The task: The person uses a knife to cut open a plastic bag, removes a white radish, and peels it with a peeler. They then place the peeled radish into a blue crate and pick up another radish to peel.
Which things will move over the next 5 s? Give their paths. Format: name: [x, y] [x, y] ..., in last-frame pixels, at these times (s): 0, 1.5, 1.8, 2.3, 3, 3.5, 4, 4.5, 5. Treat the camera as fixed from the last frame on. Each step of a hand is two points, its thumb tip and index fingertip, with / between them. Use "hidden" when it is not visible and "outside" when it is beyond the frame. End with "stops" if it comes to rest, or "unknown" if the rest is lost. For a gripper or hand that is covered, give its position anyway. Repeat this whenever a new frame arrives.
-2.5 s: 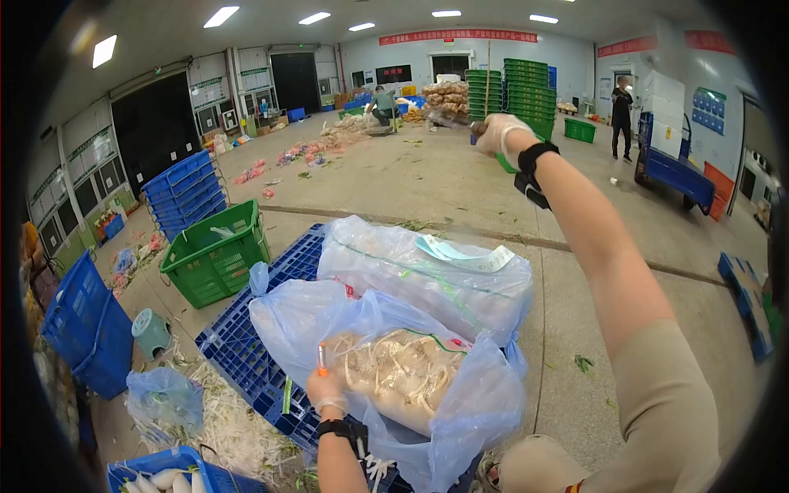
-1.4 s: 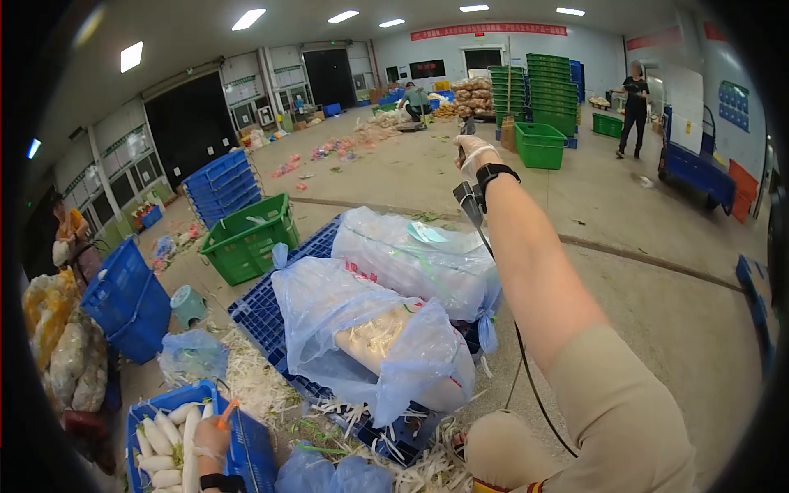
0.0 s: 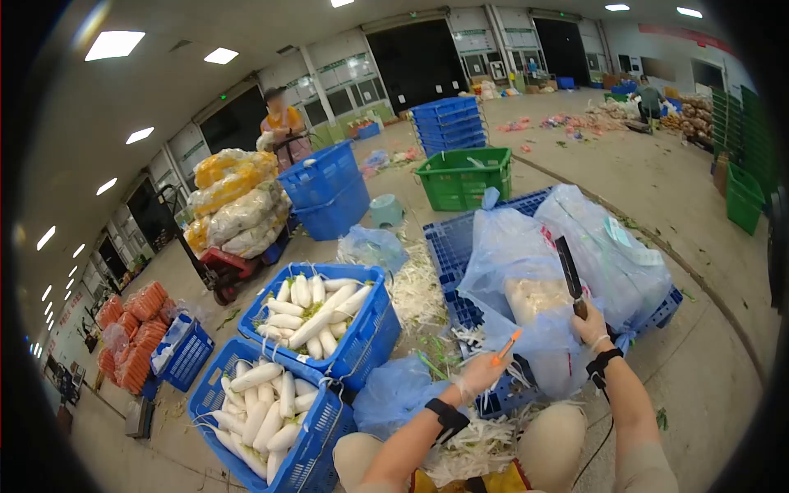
dark-bladed knife: [570, 274] [590, 283] [533, 286] [610, 217] [544, 269] [540, 275] [546, 278] [543, 288] [551, 293]
orange peeler: [507, 348] [491, 347] [487, 352] [464, 354] [466, 350] [459, 347] [454, 346] [462, 344] [462, 345]
large blue plastic bag: [524, 296] [533, 305] [531, 300] [542, 309] stops
left hand: [510, 361]/[497, 373] [500, 359]/[499, 365] [495, 358]/[499, 365] [474, 360]/[479, 367] [475, 352]/[485, 359] [471, 351]/[478, 356] [464, 352]/[472, 359] [470, 350]/[480, 356] [473, 351]/[480, 359]
right hand: [575, 316]/[579, 306] [583, 327]/[580, 322] [560, 309]/[557, 307] [606, 247]/[607, 249] [559, 279]/[565, 279] [553, 285]/[561, 283] [562, 289]/[573, 289] [555, 304]/[568, 306] [562, 311]/[575, 314]

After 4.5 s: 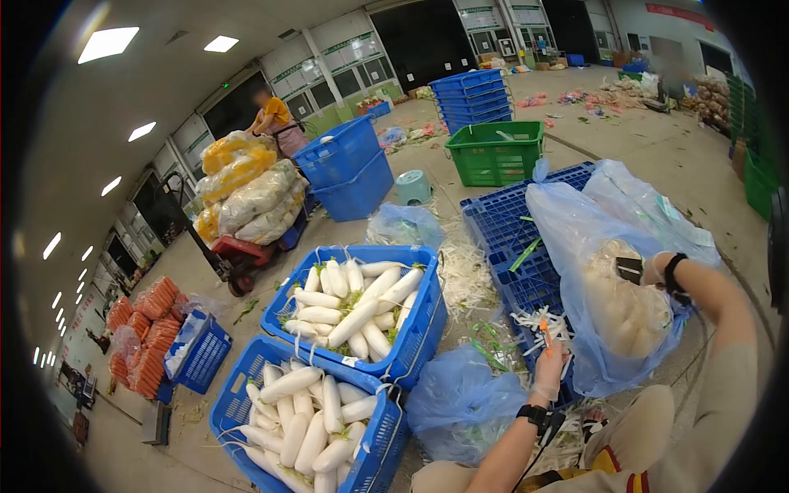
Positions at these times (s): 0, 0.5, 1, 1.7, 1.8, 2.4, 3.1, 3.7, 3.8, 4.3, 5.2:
dark-bladed knife: [630, 269] [633, 274] [650, 285] [691, 281] [692, 290] [691, 299] [683, 281] [662, 283] [661, 287] [663, 293] [670, 327]
orange peeler: [546, 334] [546, 335] [541, 335] [581, 305] [613, 292] [631, 272] [623, 267] [633, 272] [629, 277] [649, 291] [638, 308]
clear plastic bag of radishes: [625, 302] [625, 302] [625, 302] [625, 302] [625, 302] [634, 293] [637, 297] [639, 293] stops
left hand: [557, 340]/[564, 346] [559, 341]/[564, 349] [552, 340]/[559, 341] [594, 320]/[594, 325] [614, 304]/[608, 312] [627, 278]/[614, 277] [625, 278]/[615, 288] [633, 287]/[625, 299] [630, 291]/[621, 301] [648, 308]/[638, 316] [638, 321]/[627, 326]
right hand: [642, 286]/[653, 287] [646, 293]/[655, 295] [668, 304]/[670, 307] [707, 309]/[709, 315] [702, 315]/[704, 319] [704, 331]/[705, 334] [701, 310]/[700, 310] [680, 300]/[681, 298] [685, 305]/[685, 304] [687, 315]/[685, 314] [692, 349]/[692, 344]

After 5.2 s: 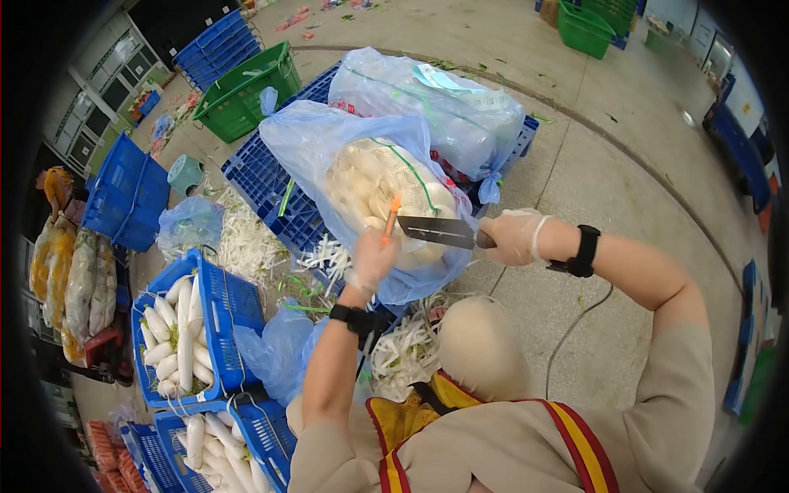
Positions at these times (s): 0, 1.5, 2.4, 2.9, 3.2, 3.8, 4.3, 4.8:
dark-bladed knife: [440, 232] [319, 165] [347, 148] [347, 144] [308, 104] [472, 210] [471, 202] [444, 187]
orange peeler: [391, 219] [366, 242] [350, 242] [349, 247] [345, 252] [401, 261] [425, 245] [425, 259]
clear plastic bag of radishes: [392, 200] [375, 202] [362, 202] [360, 198] [364, 192] [374, 200] [379, 198] [373, 212]
left hand: [395, 236]/[388, 244] [353, 244]/[353, 243] [339, 238]/[337, 235] [336, 248]/[334, 245] [338, 251]/[336, 246] [379, 268]/[383, 264] [407, 263]/[411, 254] [406, 275]/[410, 268]
right hand: [488, 249]/[489, 237] [350, 181]/[355, 171] [361, 114]/[366, 112] [365, 112]/[369, 109] [355, 97]/[360, 97] [474, 228]/[480, 225] [486, 237]/[488, 236] [450, 244]/[445, 237]

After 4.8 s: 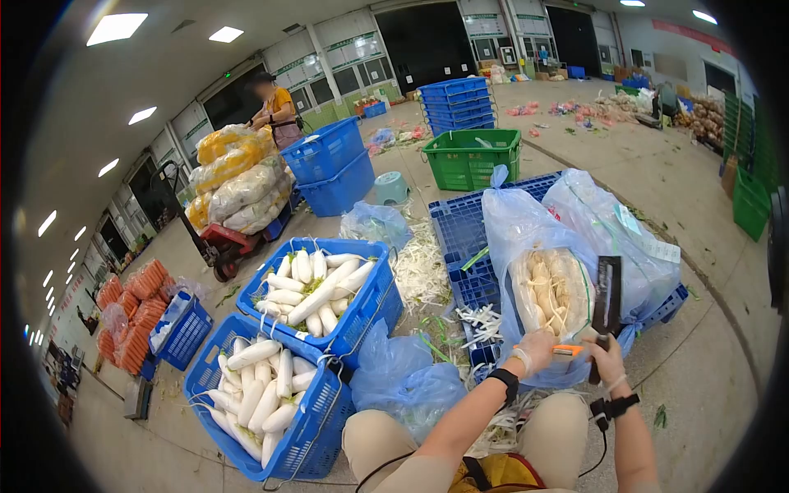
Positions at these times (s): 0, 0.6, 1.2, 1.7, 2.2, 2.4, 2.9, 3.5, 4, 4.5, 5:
dark-bladed knife: [607, 302] [567, 295] [589, 325] [566, 341] [566, 361] [566, 352] [568, 384] [562, 341] [566, 360] [568, 373] [552, 343]
orange peeler: [566, 350] [565, 338] [551, 335] [544, 335] [554, 340] [556, 340] [555, 346] [561, 346] [562, 351] [555, 343] [545, 347]
right hand: [590, 345]/[589, 340] [576, 336]/[578, 330] [578, 361]/[584, 354] [570, 376]/[577, 374] [567, 392]/[572, 390] [571, 386]/[578, 383] [574, 416]/[579, 416] [571, 382]/[577, 377] [565, 391]/[573, 389] [561, 406]/[570, 400] [553, 379]/[556, 374]

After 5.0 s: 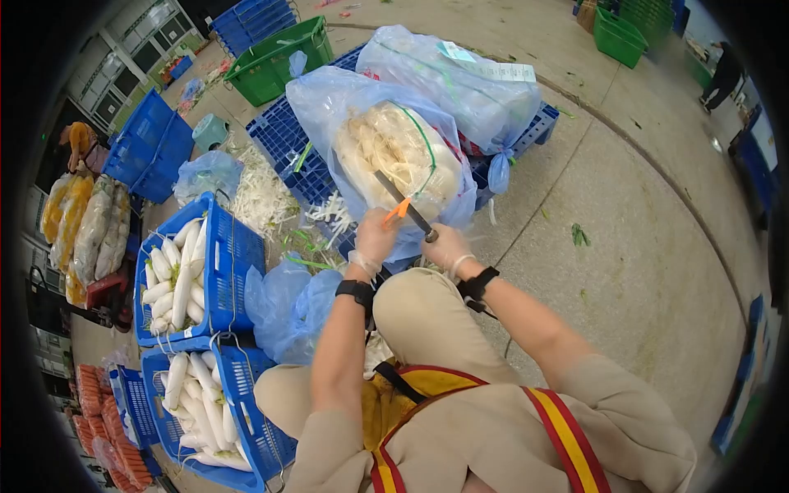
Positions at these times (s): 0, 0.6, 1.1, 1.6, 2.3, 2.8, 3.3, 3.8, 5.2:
dark-bladed knife: [404, 205] [442, 225] [434, 229] [441, 230] [418, 205] [418, 222] [442, 218] [373, 177] [430, 229]
orange peeler: [397, 212] [380, 210] [419, 231] [389, 208] [402, 202] [376, 214] [337, 228] [339, 218] [390, 216]
left hand: [400, 220]/[393, 224] [392, 218]/[391, 220] [401, 232]/[405, 230] [397, 217]/[394, 223] [409, 213]/[399, 220] [390, 224]/[390, 230] [348, 217]/[351, 231] [356, 224]/[360, 232] [381, 224]/[381, 209]
right hand: [426, 242]/[428, 235] [453, 273]/[457, 280] [453, 260]/[458, 258] [464, 269]/[466, 262] [436, 242]/[440, 236] [433, 257]/[434, 253] [455, 262]/[458, 260] [402, 214]/[411, 217] [449, 270]/[453, 257]

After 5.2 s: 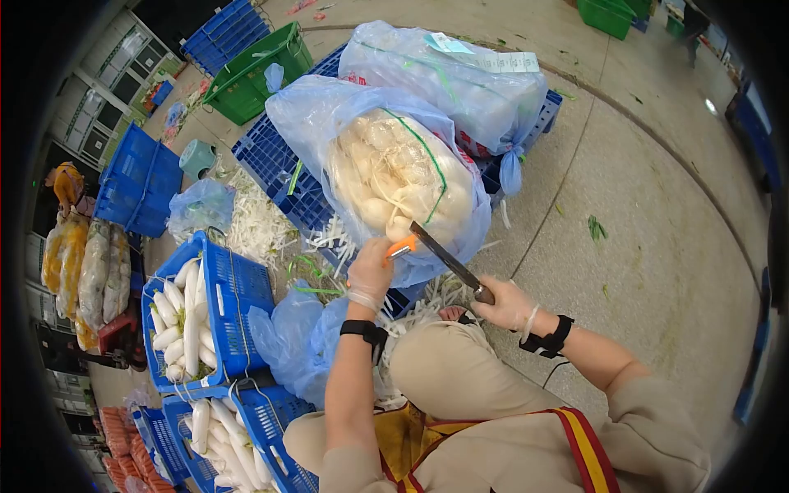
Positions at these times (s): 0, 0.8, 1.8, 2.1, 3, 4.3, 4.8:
dark-bladed knife: [449, 260] [443, 268] [480, 251] [467, 254] [445, 248] [426, 264] [424, 261]
orange peeler: [401, 246] [389, 237] [403, 261] [400, 261] [391, 259] [384, 265] [379, 262]
left hand: [391, 256]/[390, 240] [400, 248]/[398, 254] [397, 269]/[397, 263] [398, 270]/[396, 267] [403, 265]/[397, 264] [386, 277]/[381, 285] [378, 278]/[375, 282]
right hand: [475, 306]/[477, 288] [464, 306]/[474, 298] [511, 286]/[517, 271] [507, 280]/[509, 265] [485, 259]/[495, 250] [457, 285]/[472, 279] [457, 282]/[469, 273]

